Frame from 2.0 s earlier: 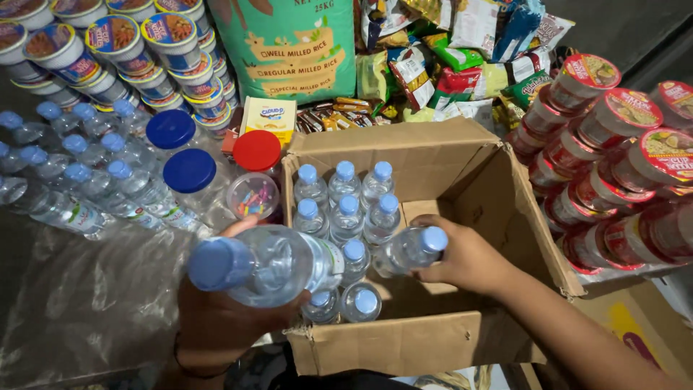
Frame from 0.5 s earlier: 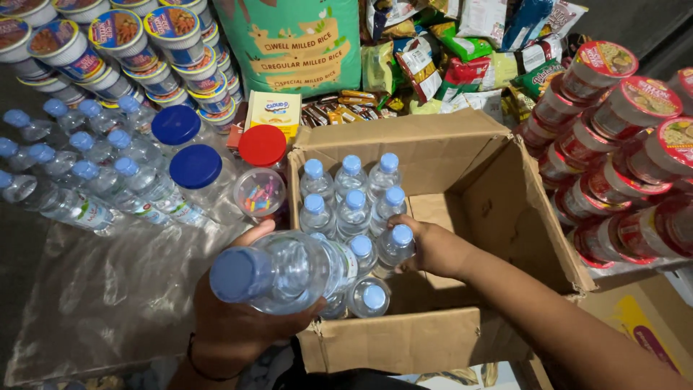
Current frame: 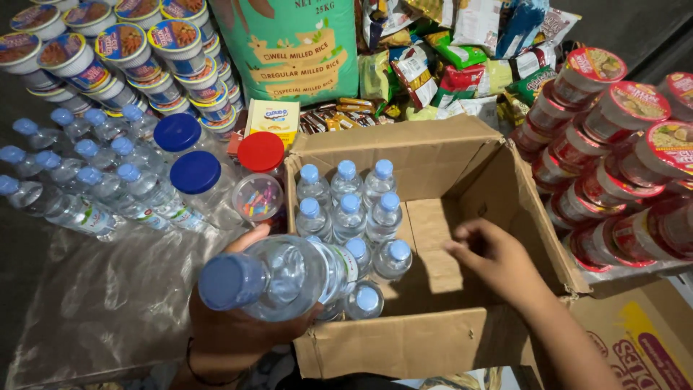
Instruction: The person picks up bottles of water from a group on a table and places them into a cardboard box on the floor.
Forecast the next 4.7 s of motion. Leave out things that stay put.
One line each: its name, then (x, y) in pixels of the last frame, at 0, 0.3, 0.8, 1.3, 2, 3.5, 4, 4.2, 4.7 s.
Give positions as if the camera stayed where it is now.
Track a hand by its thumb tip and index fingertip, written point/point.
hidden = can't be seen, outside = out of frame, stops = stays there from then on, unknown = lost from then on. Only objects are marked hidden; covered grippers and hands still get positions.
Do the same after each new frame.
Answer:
clear water bottle with blue cap: hidden hidden (364, 274) (399, 278) (390, 279) (396, 302) (401, 301) (400, 299) (394, 296)
right hand: (450, 249)/(462, 237) (478, 252)/(482, 256) (477, 256)/(481, 260) (475, 257)/(479, 260) (473, 257)/(476, 260) (465, 264)/(469, 267) (462, 260)/(467, 263) stops

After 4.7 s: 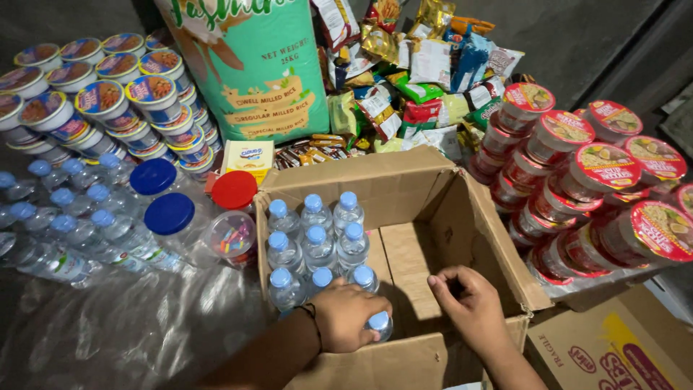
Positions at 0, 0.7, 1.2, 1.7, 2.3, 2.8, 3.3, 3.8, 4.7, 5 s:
clear water bottle with blue cap: (136, 242) (136, 242) (136, 242) (136, 242) (136, 242) (136, 228) stops
clear water bottle with blue cap: (99, 246) (99, 246) (99, 246) (99, 246) (99, 246) (103, 229) stops
left hand: (375, 340)/(385, 317) (317, 336)/(319, 319) (239, 327)/(236, 307) (125, 291)/(114, 269) (101, 230)/(70, 200) (125, 244)/(101, 208) (125, 242)/(98, 211) stops
right hand: (433, 282)/(439, 282) (433, 286)/(435, 286) (396, 262)/(394, 264) (283, 222)/(283, 221) (103, 230)/(132, 198) (118, 251)/(149, 212) stops

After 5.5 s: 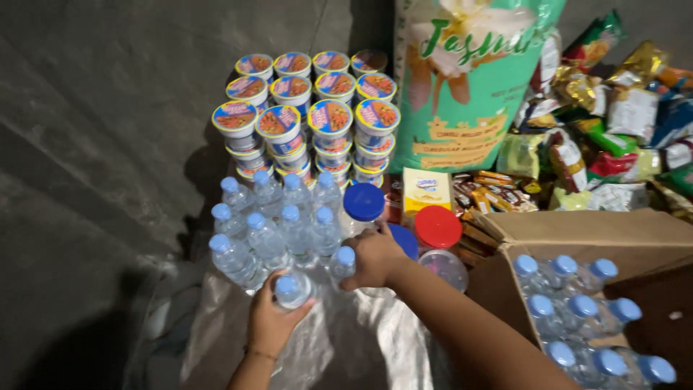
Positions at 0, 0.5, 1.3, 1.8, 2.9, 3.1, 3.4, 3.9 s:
clear water bottle with blue cap: (342, 266) (428, 273) outside outside outside outside outside (687, 285)
clear water bottle with blue cap: (291, 290) (323, 303) outside outside outside outside outside outside
left hand: (313, 301)/(286, 272) (329, 314)/(284, 283) outside/(687, 251) outside/(667, 283) outside/(627, 261) outside/(609, 264) outside/(612, 268) outside/(636, 272)
right hand: (346, 290)/(345, 249) (422, 291)/(424, 234) outside outside outside outside outside (648, 297)/(648, 261)

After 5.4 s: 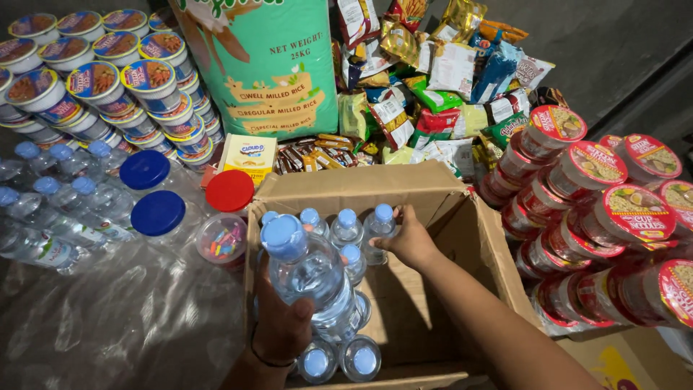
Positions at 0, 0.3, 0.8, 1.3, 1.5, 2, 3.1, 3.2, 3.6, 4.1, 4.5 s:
clear water bottle with blue cap: (310, 278) (311, 279) (315, 276) (325, 270) (345, 264) (390, 245) (378, 272) (378, 272) (375, 267) (340, 272) (340, 272)
left hand: (307, 308)/(300, 235) (308, 306)/(287, 236) (309, 298)/(303, 226) (334, 362)/(321, 274) (357, 305)/(340, 228) (411, 283)/(390, 214) (374, 297)/(377, 253) (376, 297)/(375, 254) (386, 287)/(381, 252) (284, 309)/(274, 284) (186, 327)/(175, 308)
right hand: (372, 243)/(397, 216) (381, 246)/(394, 216) (406, 260)/(406, 231) (432, 285)/(431, 267) (456, 290)/(455, 278) (469, 308)/(464, 296) (473, 316)/(470, 304) (472, 317)/(469, 304) (466, 319)/(463, 308) (438, 321)/(431, 311) (369, 276)/(362, 267)

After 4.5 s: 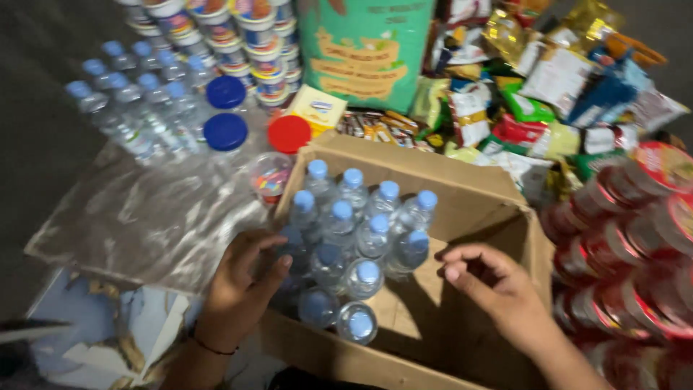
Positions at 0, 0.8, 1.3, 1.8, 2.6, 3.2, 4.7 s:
clear water bottle with blue cap: (132, 104) (132, 104) (132, 104) (155, 93) (152, 124) (68, 72) (535, 344)
clear water bottle with blue cap: (112, 121) (112, 121) (112, 121) (137, 103) (128, 125) (22, 71) (394, 275)
left hand: (287, 260)/(282, 242) (135, 137)/(118, 111) (160, 112)/(125, 82) (176, 126)/(156, 94) (169, 151)/(152, 125) (109, 119)/(97, 86) (398, 319)/(391, 230)
right hand: (453, 274)/(447, 263) (212, 137)/(224, 123) (166, 108)/(185, 77) (174, 112)/(192, 84) (177, 151)/(177, 114) (116, 123)/(134, 73) (511, 356)/(561, 299)

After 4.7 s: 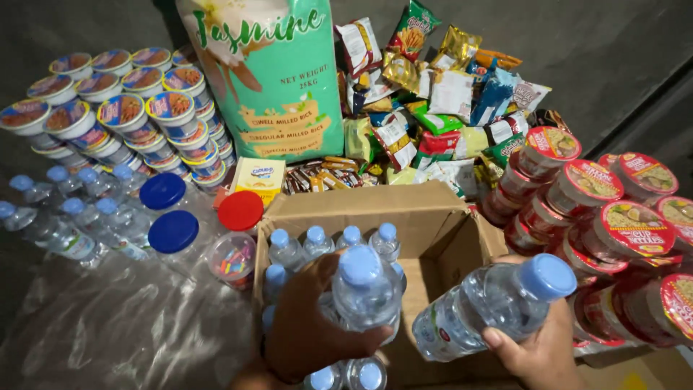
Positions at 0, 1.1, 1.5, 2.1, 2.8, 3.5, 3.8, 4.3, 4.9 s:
clear water bottle with blue cap: (489, 310) (435, 316) (405, 315) (391, 319) (389, 320) (386, 310) stops
clear water bottle with blue cap: (366, 295) (332, 243) (327, 244) (321, 248) (323, 250) (327, 255) (386, 274) (404, 308) (396, 355)
left hand: (383, 334)/(353, 256) (313, 230)/(316, 215) (317, 232)/(319, 216) (319, 240)/(318, 222) (322, 245)/(319, 223) (323, 266)/(322, 222) (383, 318)/(359, 232) (406, 349)/(394, 271) (392, 389)/(401, 330)
right hand: (483, 329)/(504, 268) (430, 337)/(437, 285) (408, 343)/(405, 290) (403, 348)/(387, 301) (395, 352)/(384, 297) (468, 309)/(470, 279) (478, 308)/(480, 289) (459, 310)/(464, 290) (450, 312)/(453, 296)

